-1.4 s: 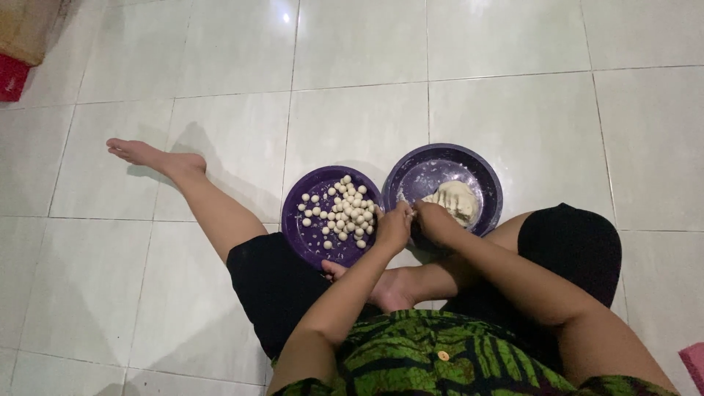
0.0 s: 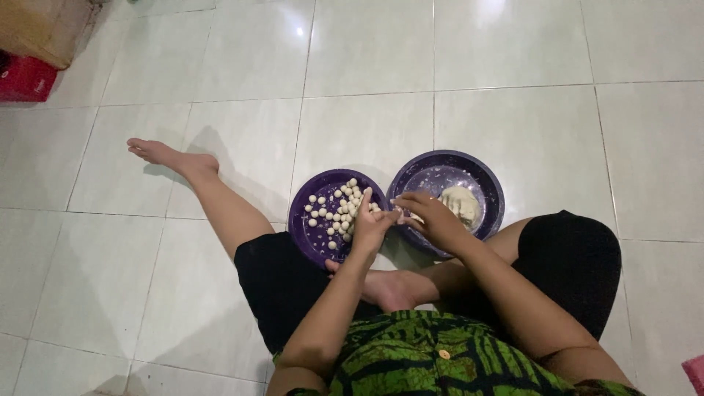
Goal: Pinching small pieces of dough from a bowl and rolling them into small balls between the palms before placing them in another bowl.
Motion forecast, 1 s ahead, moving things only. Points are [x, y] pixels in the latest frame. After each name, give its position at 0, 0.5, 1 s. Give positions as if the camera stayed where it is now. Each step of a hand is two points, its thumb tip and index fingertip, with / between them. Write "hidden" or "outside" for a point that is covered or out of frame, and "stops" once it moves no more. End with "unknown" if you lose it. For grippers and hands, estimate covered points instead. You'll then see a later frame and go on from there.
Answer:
small piece of dough: [400, 217] [383, 230] hidden
left hand: [398, 211]/[367, 190] [373, 194]/[382, 190] [381, 207]/[394, 199]
right hand: [405, 219]/[397, 204] [384, 232]/[379, 221] [407, 204]/[404, 175]

